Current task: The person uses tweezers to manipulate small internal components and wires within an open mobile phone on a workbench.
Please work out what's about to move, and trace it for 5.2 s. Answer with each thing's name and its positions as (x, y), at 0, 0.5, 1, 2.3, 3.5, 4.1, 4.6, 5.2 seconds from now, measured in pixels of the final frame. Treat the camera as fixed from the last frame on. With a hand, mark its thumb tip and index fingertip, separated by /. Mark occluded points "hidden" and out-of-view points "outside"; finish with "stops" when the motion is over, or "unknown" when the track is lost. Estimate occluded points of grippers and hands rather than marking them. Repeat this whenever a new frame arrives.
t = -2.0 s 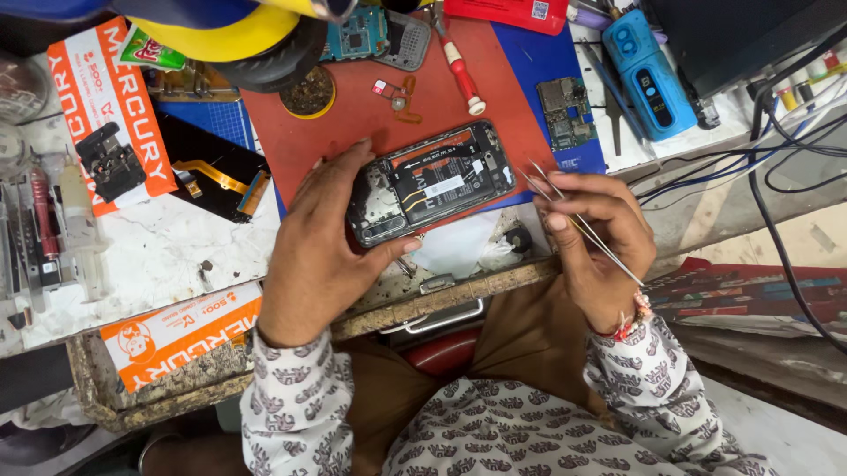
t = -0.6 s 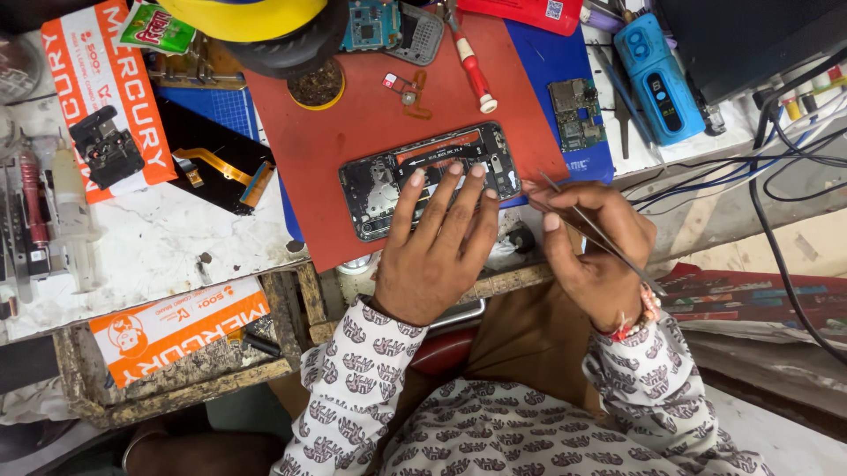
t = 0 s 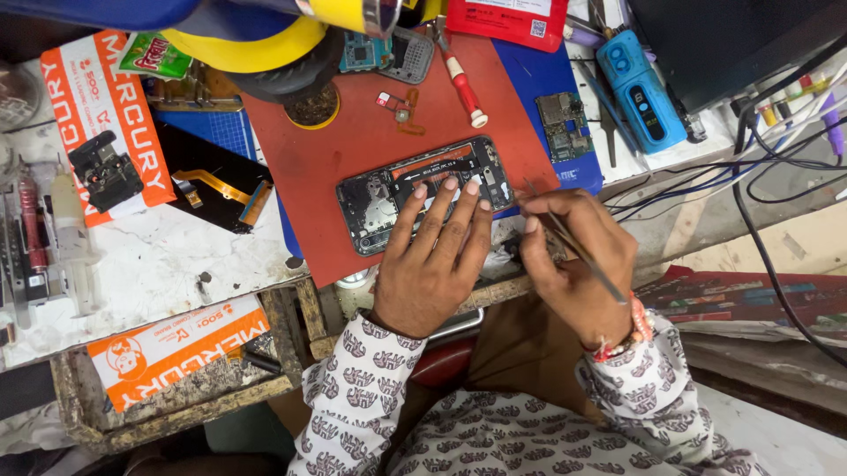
right hand: (533, 218)/(537, 203) (538, 211)/(541, 199) (542, 216)/(547, 207) (532, 223)/(541, 217) (522, 223)/(528, 217) (524, 221)/(532, 218) stops

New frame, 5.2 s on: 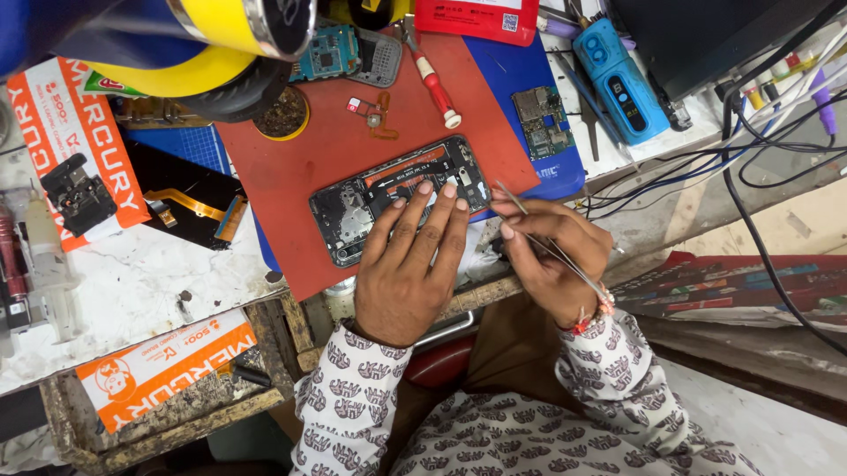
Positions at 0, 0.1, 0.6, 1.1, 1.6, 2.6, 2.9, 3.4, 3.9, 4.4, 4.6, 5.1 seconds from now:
metal tweezers: (553, 246) (553, 246) (550, 244) (549, 245) (548, 246) (545, 244) (546, 247) (537, 244) (547, 248) (534, 244) (556, 232) (569, 232)
left hand: (454, 236)/(460, 204) (454, 235)/(460, 203) (454, 235)/(460, 202) (454, 234)/(459, 203) (458, 236)/(458, 202) (462, 234)/(462, 203) (461, 233)/(461, 202) (459, 233)/(461, 201) (459, 234)/(459, 203) (461, 235)/(458, 201) (464, 220)/(456, 199) (476, 193)/(471, 167)
right hand: (505, 219)/(515, 220) (506, 219)/(516, 219) (505, 221)/(515, 220) (501, 221)/(514, 219) (503, 218)/(515, 219) (505, 217)/(512, 216) (505, 219)/(514, 220) (501, 221)/(507, 217) (504, 217)/(513, 217) (497, 217)/(504, 215) (511, 208)/(520, 206) (525, 201)/(534, 200)

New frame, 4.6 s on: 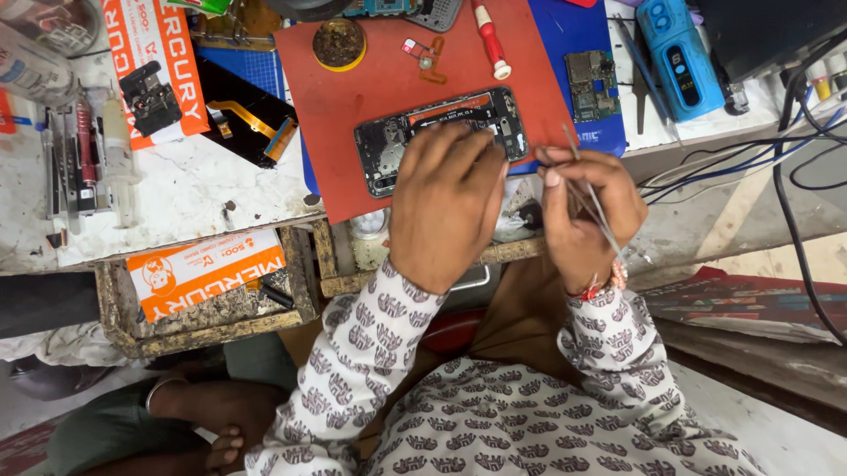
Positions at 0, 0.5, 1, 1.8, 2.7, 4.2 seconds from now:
metal tweezers: (594, 198) (607, 202) (603, 204) (620, 191) (646, 141) (528, 148)
left hand: (502, 172)/(497, 149) (518, 148)/(518, 121) (502, 157)/(518, 106) (488, 227)/(456, 209) (452, 193)/(400, 99) (426, 200)/(352, 113)
right hand: (552, 168)/(562, 167) (566, 164)/(577, 164) (563, 165)/(573, 164) (585, 168)/(599, 151) (644, 161)/(680, 156) (527, 123)/(476, 123)

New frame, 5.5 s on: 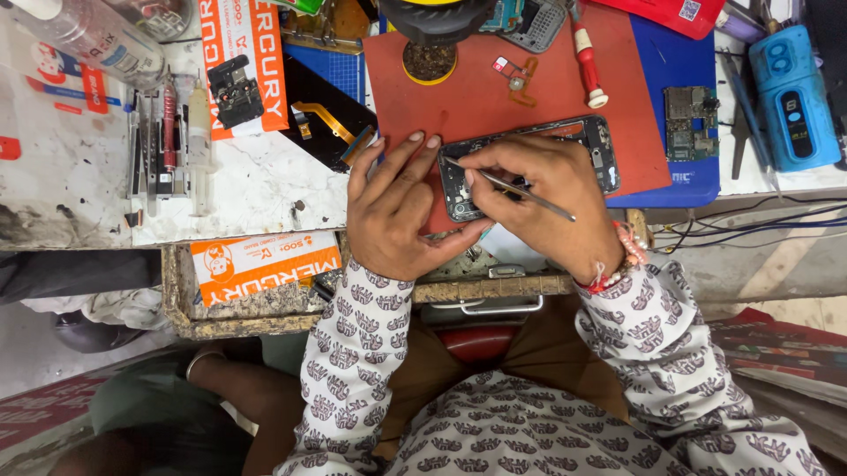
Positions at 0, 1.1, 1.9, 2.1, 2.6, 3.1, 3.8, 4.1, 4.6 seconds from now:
metal tweezers: (512, 189) (504, 193) (509, 189) (510, 181) (512, 187) (517, 190) (508, 205) stops
right hand: (472, 179)/(468, 162) (468, 181)/(462, 162) (468, 176)/(463, 159) (467, 168)/(463, 151) (468, 174)/(464, 156) (474, 185)/(465, 167) (470, 198)/(464, 178) stops

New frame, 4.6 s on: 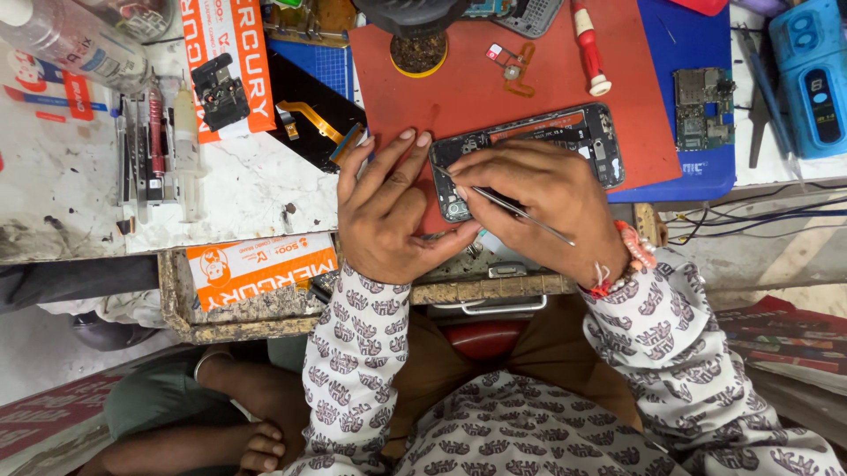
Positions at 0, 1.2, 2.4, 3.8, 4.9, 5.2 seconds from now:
metal tweezers: (507, 206) (508, 205) (512, 193) (539, 167) stops
left hand: (470, 212)/(428, 196) (472, 211)/(424, 205) (461, 209)/(419, 205) (381, 194)/(380, 208) (427, 162)/(429, 148) (414, 155)/(420, 149)
right hand: (464, 193)/(463, 178) (462, 190)/(461, 176) (467, 174)/(468, 159) (489, 145)/(486, 134) stops

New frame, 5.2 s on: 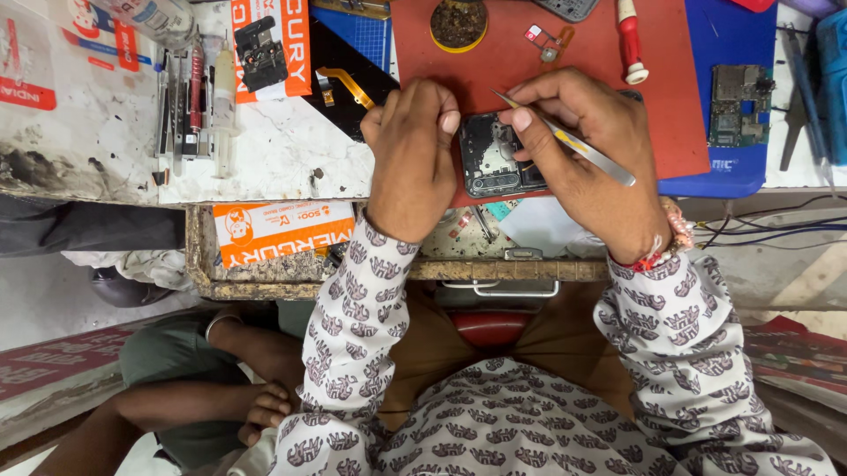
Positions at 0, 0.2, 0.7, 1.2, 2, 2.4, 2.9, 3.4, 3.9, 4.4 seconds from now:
metal tweezers: (566, 138) (568, 138) (543, 155) (546, 172) (537, 177) (543, 178) (535, 175) (535, 175) (532, 175) (543, 162)
left hand: (443, 121)/(449, 115) (430, 120)/(434, 126) (410, 136)/(397, 138) (485, 185)/(407, 86) (488, 190)/(428, 99) (486, 191)/(430, 101) (487, 191)/(433, 103) (485, 192)/(431, 103) (484, 193)/(434, 106) (466, 143)/(457, 131)
right hand: (517, 113)/(521, 100) (515, 110)/(519, 101) (500, 141)/(501, 126) (501, 161)/(496, 143) (497, 161)/(492, 143) (497, 163)/(493, 144) (495, 161)/(491, 141) (494, 159)/(490, 142) (492, 156)/(489, 139) (501, 139)/(506, 136)

